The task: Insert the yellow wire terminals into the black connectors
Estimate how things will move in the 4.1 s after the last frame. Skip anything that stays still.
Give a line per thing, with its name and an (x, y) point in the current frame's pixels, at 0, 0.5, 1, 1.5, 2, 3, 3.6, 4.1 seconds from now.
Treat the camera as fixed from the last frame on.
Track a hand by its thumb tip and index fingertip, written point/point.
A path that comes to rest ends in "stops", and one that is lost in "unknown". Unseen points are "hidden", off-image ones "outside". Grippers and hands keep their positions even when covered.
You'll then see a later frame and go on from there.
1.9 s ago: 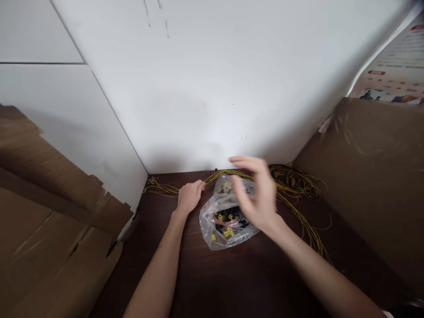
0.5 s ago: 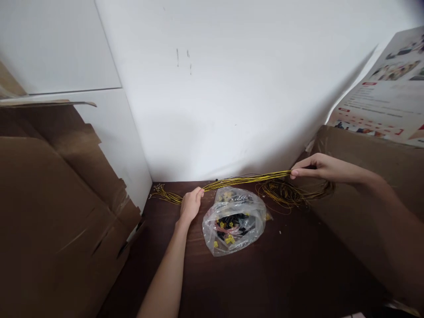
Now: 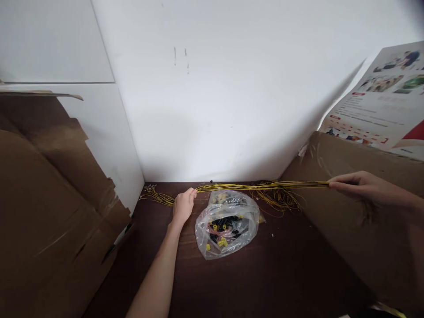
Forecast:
bundle of yellow wires with metal terminals: (255, 186) (255, 196) (253, 196) (248, 195) (245, 195) (245, 197) (246, 204) (257, 204)
left hand: (195, 191)/(196, 198) (198, 193)/(197, 202) (214, 199)/(212, 204) (216, 206)/(214, 207) (214, 203)/(214, 210) (217, 204)/(216, 207) (206, 194)/(204, 191) (211, 187)/(227, 201)

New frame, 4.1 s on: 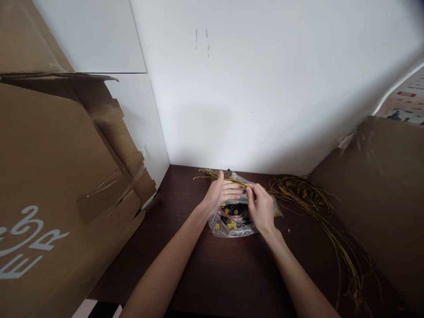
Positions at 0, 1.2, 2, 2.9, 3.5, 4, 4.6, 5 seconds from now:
bundle of yellow wires with metal terminals: (270, 192) (243, 206) (268, 196) (271, 199) stops
left hand: (224, 171)/(239, 186) (209, 164)/(213, 172) (244, 185)/(247, 186) (243, 182)/(249, 181) (236, 180)/(244, 168) (239, 182)/(248, 173) (229, 179)/(234, 173) (233, 186)/(234, 185)
right hand: (249, 189)/(243, 188) (249, 195)/(244, 181) (237, 194)/(232, 190) (240, 191)/(235, 194) (235, 193)/(230, 197) stops

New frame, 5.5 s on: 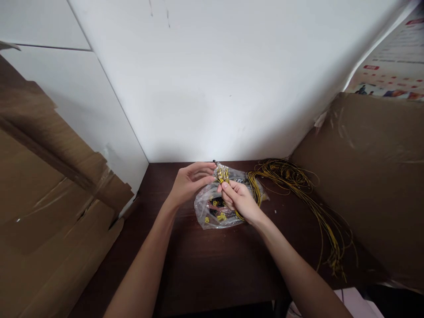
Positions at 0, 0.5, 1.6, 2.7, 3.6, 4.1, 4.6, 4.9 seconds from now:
left hand: (215, 180)/(216, 168) (216, 178)/(217, 174) (215, 177)/(216, 174) (222, 178)/(226, 160) (225, 183)/(233, 168) (221, 181)/(225, 180) (222, 180)/(225, 183) (220, 178)/(222, 180)
right hand: (223, 183)/(219, 192) (222, 184)/(217, 192) (226, 181)/(218, 188) (220, 187)/(219, 196) (221, 185)/(225, 199) (222, 184)/(220, 193) stops

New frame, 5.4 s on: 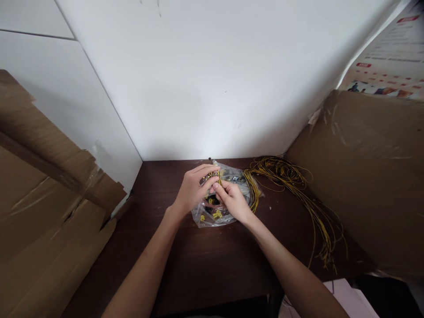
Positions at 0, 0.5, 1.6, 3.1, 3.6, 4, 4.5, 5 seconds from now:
left hand: (217, 177)/(223, 170) (215, 175)/(223, 173) (214, 174)/(203, 188) (207, 166)/(217, 160) (213, 170)/(219, 164) (213, 171)/(218, 164) (215, 173)/(220, 166) (215, 174)/(217, 171)
right hand: (214, 184)/(212, 193) (214, 185)/(211, 193) (208, 192)/(209, 201) (220, 180)/(215, 189) (219, 181)/(213, 188) (217, 181)/(214, 193) (222, 179)/(214, 185) (222, 178)/(215, 184)

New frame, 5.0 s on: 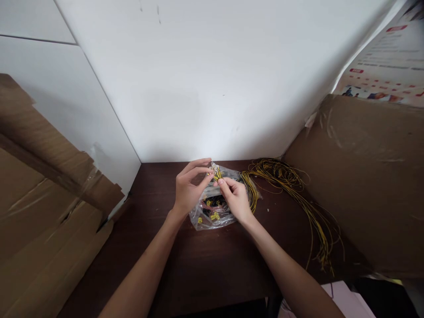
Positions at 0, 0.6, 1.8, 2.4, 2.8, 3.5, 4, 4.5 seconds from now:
left hand: (213, 176)/(215, 173) (212, 176)/(215, 172) (211, 174)/(214, 171) (209, 173)/(210, 171) (211, 175)/(212, 173) (208, 174)/(209, 172) (210, 173)/(210, 170) (210, 173)/(209, 165)

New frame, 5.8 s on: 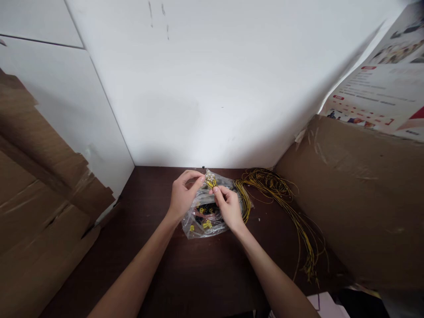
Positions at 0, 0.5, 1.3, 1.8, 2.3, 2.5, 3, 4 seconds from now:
left hand: (204, 179)/(205, 178) (205, 179)/(205, 177) (203, 180)/(207, 182) (201, 180)/(206, 183) (203, 182)/(208, 184) (203, 180)/(210, 181) (208, 185)/(202, 196) (206, 185)/(198, 198)
right hand: (215, 188)/(208, 194) (217, 187)/(209, 193) (213, 189)/(206, 196) (214, 189)/(211, 206) (213, 189)/(206, 199) (214, 188)/(206, 197) (207, 194)/(206, 208) (205, 198)/(200, 206)

